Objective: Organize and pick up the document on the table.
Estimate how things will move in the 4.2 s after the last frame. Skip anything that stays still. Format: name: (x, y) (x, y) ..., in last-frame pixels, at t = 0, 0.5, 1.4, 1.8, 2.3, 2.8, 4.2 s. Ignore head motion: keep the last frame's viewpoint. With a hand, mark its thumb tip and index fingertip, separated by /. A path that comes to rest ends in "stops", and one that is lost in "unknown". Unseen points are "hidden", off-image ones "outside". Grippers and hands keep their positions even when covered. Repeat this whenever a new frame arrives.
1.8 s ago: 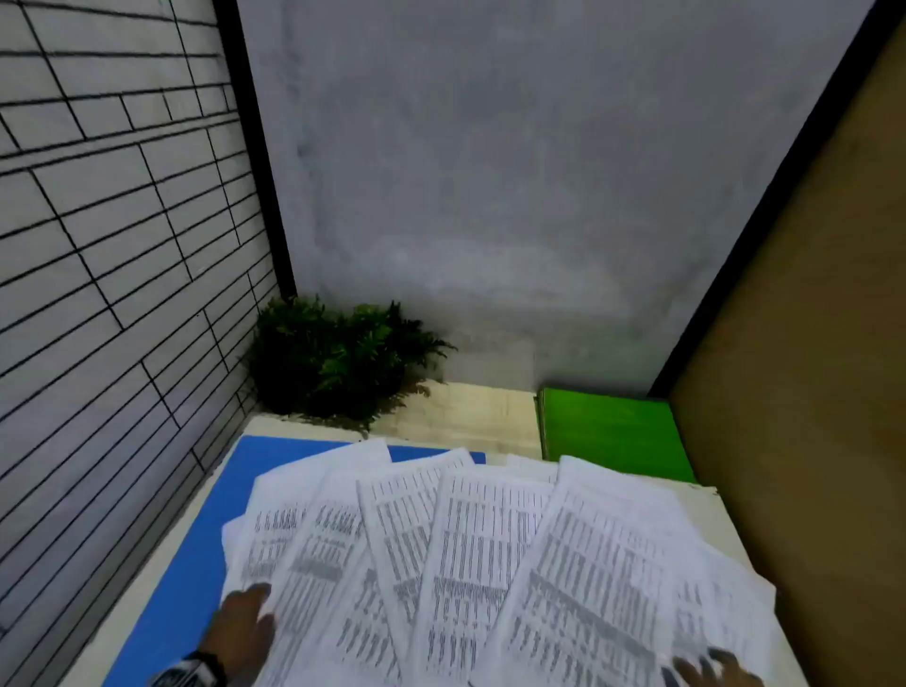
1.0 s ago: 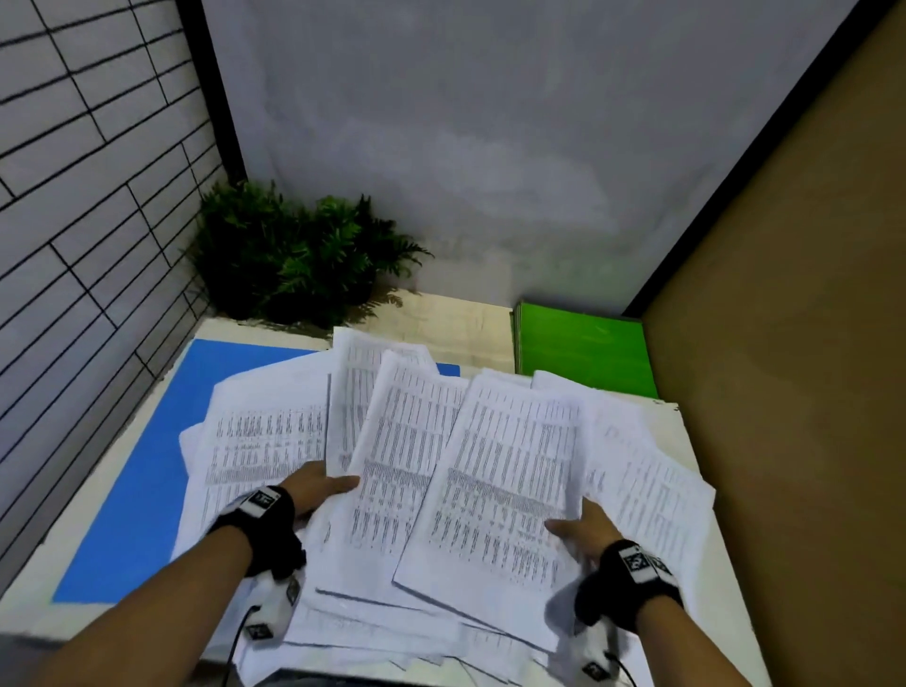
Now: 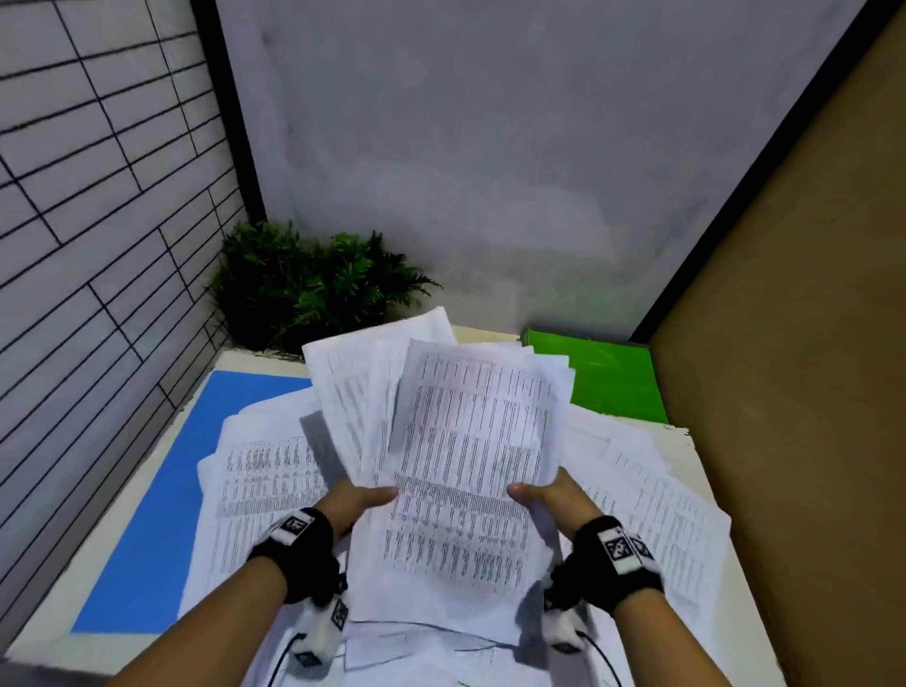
stack of printed papers: (453, 475) (483, 383) (489, 447) (488, 457) (472, 442) (421, 468) (450, 468)
bunch of printed sheets: (665, 531) (665, 531) (665, 531) (665, 531) (665, 531) (671, 565) (824, 361)
left hand: (411, 492)/(403, 478) (421, 455)/(425, 404) (439, 451)/(441, 404) (427, 438)/(436, 399) (444, 466)/(426, 445) (382, 448)/(374, 455) (408, 451)/(402, 441)
right hand: (497, 477)/(525, 463) (542, 463)/(549, 421) (560, 449)/(561, 416) (547, 435)/(559, 412) (504, 462)/(513, 449) (672, 588)/(737, 616) outside/(898, 459)

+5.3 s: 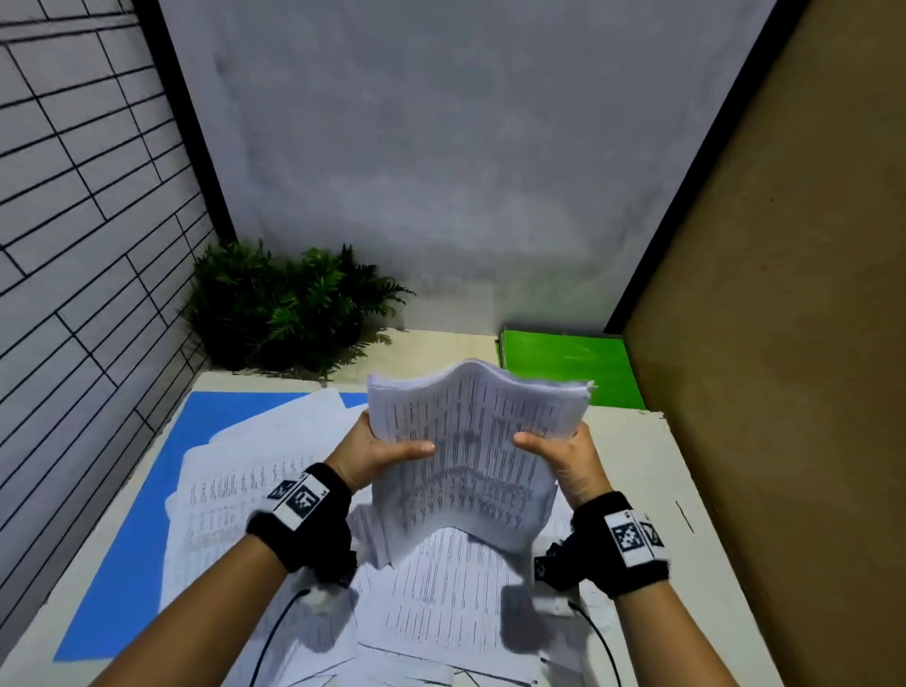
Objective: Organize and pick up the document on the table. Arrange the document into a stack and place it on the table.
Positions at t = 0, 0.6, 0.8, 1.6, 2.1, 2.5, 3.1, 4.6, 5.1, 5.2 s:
stack of printed papers: (471, 460) (391, 458) (359, 482) (366, 492) (399, 432) (476, 385) (456, 446) (464, 449) (445, 446) (447, 446)
bunch of printed sheets: (567, 531) (567, 531) (556, 509) (577, 445) (556, 400) hidden hidden hidden hidden hidden
left hand: (434, 456)/(431, 407) (350, 458)/(344, 459) (314, 474)/(309, 474) (325, 483)/(324, 474) (389, 434)/(388, 420) (403, 390)/(411, 388) (415, 407)/(404, 386) (423, 424)/(407, 403) (405, 430)/(392, 393) (404, 426)/(394, 393)
right hand: (513, 444)/(515, 413) (556, 502)/(581, 492) (559, 524)/(595, 528) (662, 443)/(666, 436) (638, 422)/(634, 415) (534, 420)/(538, 408) (499, 411)/(516, 386) (508, 451)/(511, 435) (542, 381)/(553, 363) (540, 364)/(546, 348)

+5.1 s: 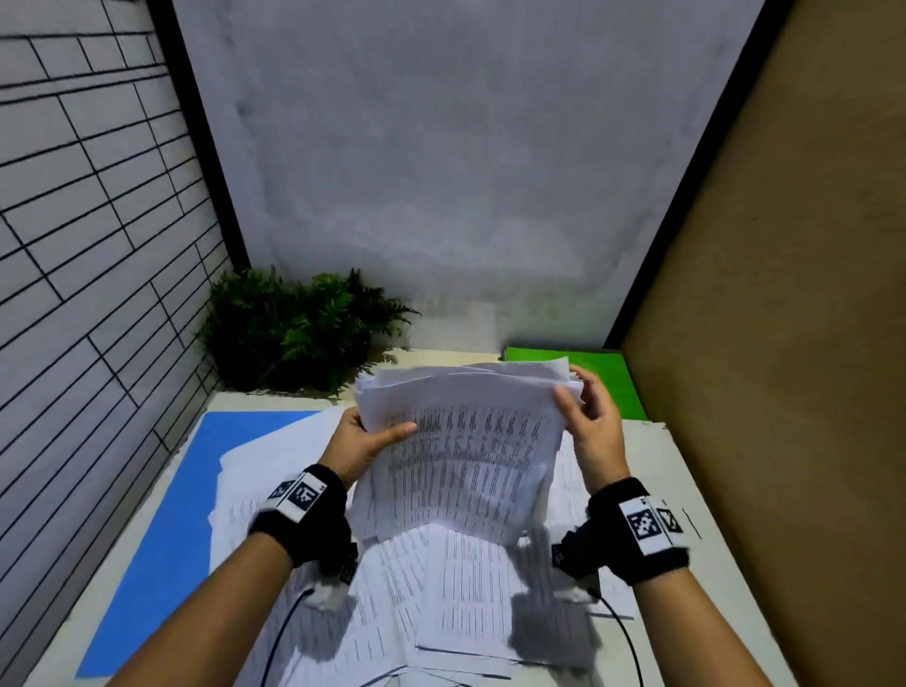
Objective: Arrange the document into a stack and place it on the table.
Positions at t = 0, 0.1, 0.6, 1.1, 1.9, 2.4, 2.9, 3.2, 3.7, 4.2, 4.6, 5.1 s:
stack of printed papers: (460, 450) (462, 449) (463, 448) (466, 434) (476, 447) (468, 445) (468, 449) (469, 457) (467, 450) (451, 457) (364, 473) (365, 495)
bunch of printed sheets: (495, 602) (495, 602) (495, 602) (495, 602) (495, 602) (495, 602) (495, 602) (495, 602) (495, 602) (495, 602) (499, 539) (499, 532)
left hand: (424, 433)/(408, 403) (424, 430)/(410, 403) (424, 424)/(413, 408) (404, 410)/(392, 387) (368, 493)/(375, 485) (372, 510)/(371, 509) (389, 503)/(390, 490) (400, 445)/(378, 395) (415, 440)/(411, 401) (401, 463)/(396, 473) (316, 468)/(302, 488) (317, 483)/(306, 502)
right hand: (549, 388)/(558, 370) (547, 371)/(552, 356) (579, 393)/(567, 389) (521, 421)/(529, 391) (521, 420)/(530, 410) (512, 456)/(507, 429) (507, 471)/(512, 442) (516, 470)/(516, 443) (515, 455)/(524, 419) (512, 469)/(512, 462) (542, 544)/(579, 538) (544, 542)/(582, 525)

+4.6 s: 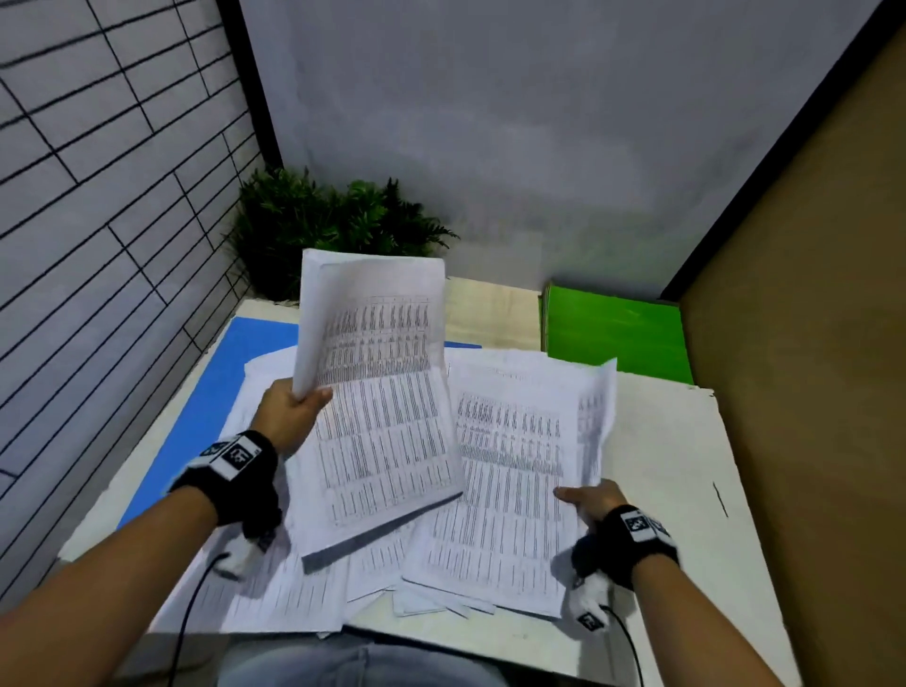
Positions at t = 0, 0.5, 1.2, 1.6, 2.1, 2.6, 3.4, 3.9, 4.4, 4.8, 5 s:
stack of printed papers: (378, 401) (377, 423) (372, 432) (371, 432) (359, 427) (378, 406) (475, 385) (467, 374) (460, 376) (457, 370) (449, 364)
bunch of printed sheets: (510, 482) (511, 476) (503, 481) (491, 487) (592, 392) (518, 372) hidden hidden hidden hidden hidden
left hand: (329, 389)/(314, 407) (330, 404)/(317, 422) (325, 408)/(323, 406) (321, 409)/(320, 414) (309, 407)/(308, 406) (377, 383)/(377, 373) (405, 393)/(409, 366) (410, 374)/(405, 349) (416, 376)/(408, 351) (407, 368)/(403, 329) (412, 373)/(407, 340)
right hand: (554, 494)/(594, 493) (556, 493)/(600, 482) (541, 497)/(577, 489) (522, 503)/(556, 503) (641, 416)/(645, 406) (568, 397)/(575, 384) (543, 400)/(561, 362) (567, 397)/(551, 387) (505, 380)/(521, 376) (518, 333)/(565, 288) (480, 283)/(572, 177)

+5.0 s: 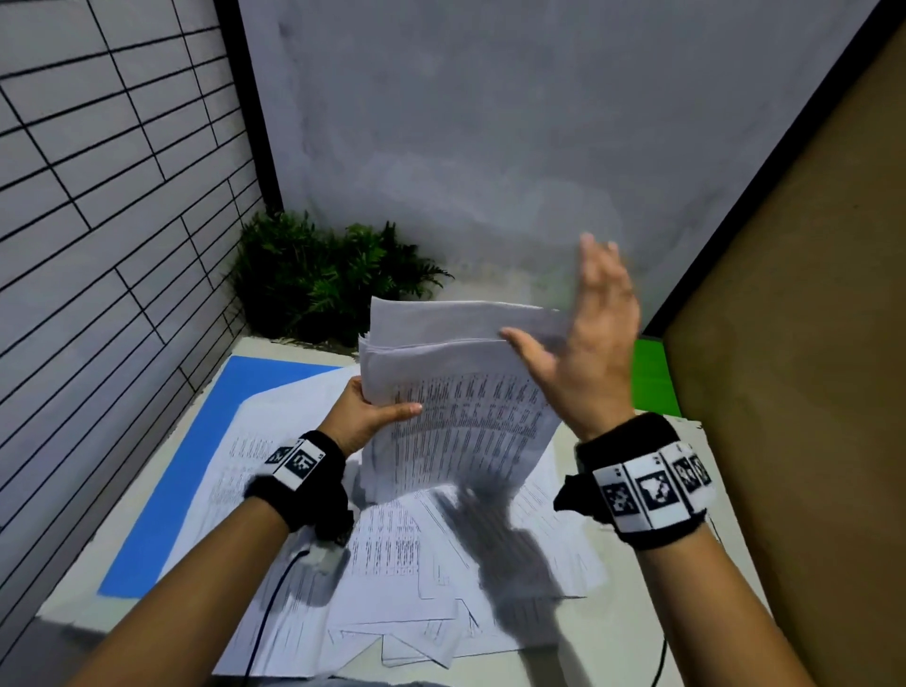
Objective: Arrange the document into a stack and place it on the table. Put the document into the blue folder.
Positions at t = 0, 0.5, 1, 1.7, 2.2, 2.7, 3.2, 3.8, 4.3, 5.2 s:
stack of printed papers: (460, 404) (457, 420) (468, 412) (533, 428) (540, 449) (517, 470) (518, 440) (479, 408) (510, 420) (496, 424)
bunch of printed sheets: (255, 475) (255, 475) (255, 475) (300, 522) (344, 500) (309, 432) (218, 218) (431, 411) hidden hidden
left hand: (427, 413)/(416, 380) (426, 399)/(408, 382) (418, 399)/(406, 385) (252, 525)/(213, 507) (308, 491)/(295, 485) (268, 405)/(267, 420) (140, 240)/(162, 273) (370, 393)/(375, 380) (449, 409)/(443, 385) (444, 450)/(441, 428)
right hand: (493, 328)/(576, 234) (455, 381)/(457, 307) (514, 427)/(522, 395) (566, 450)/(570, 449) (576, 466)/(580, 469) (570, 466)/(575, 467) (568, 429)/(569, 430) (576, 406)/(573, 391) (572, 434)/(580, 416) (511, 465)/(519, 472)

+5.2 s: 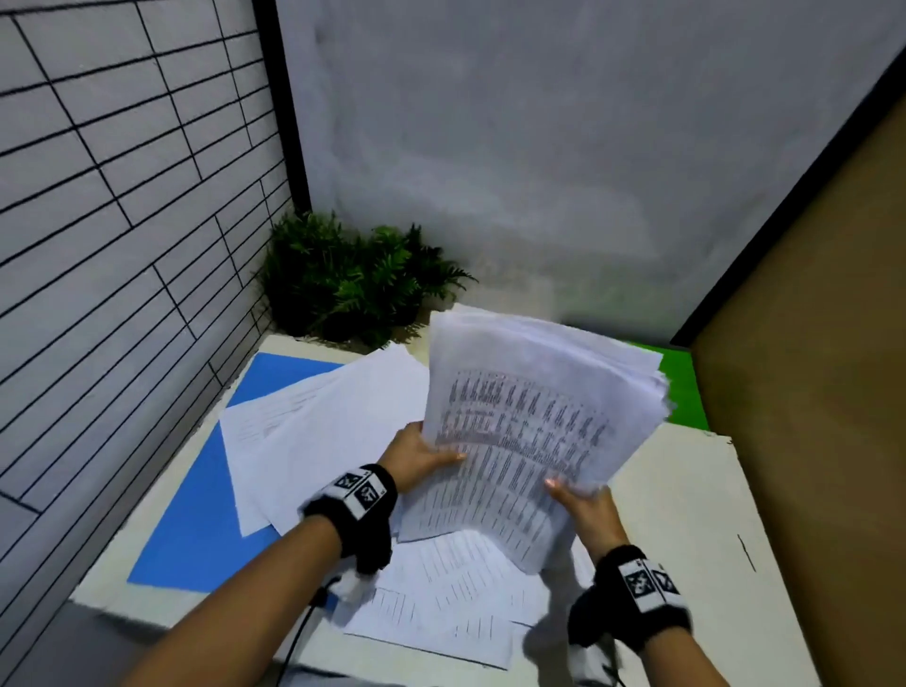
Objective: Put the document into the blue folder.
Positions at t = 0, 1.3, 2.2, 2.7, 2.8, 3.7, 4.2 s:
stack of printed papers: (521, 432) (566, 423) (600, 426) (613, 446) (613, 446) (595, 460) (522, 409)
blank white sheets: (323, 432) (318, 395) (398, 434) (417, 467) (418, 470) (384, 382) (503, 412)
left hand: (468, 457)/(465, 434) (322, 431)/(338, 402) (351, 417)/(337, 409) (376, 439)/(358, 461) (387, 444)/(376, 465) (344, 384)/(311, 329) (439, 371)/(438, 354)
right hand: (537, 475)/(543, 482) (590, 465)/(596, 472) (618, 469)/(632, 469) (639, 489)/(647, 493) (636, 486)/(647, 494) (638, 487)/(646, 488) (592, 418)/(579, 412)

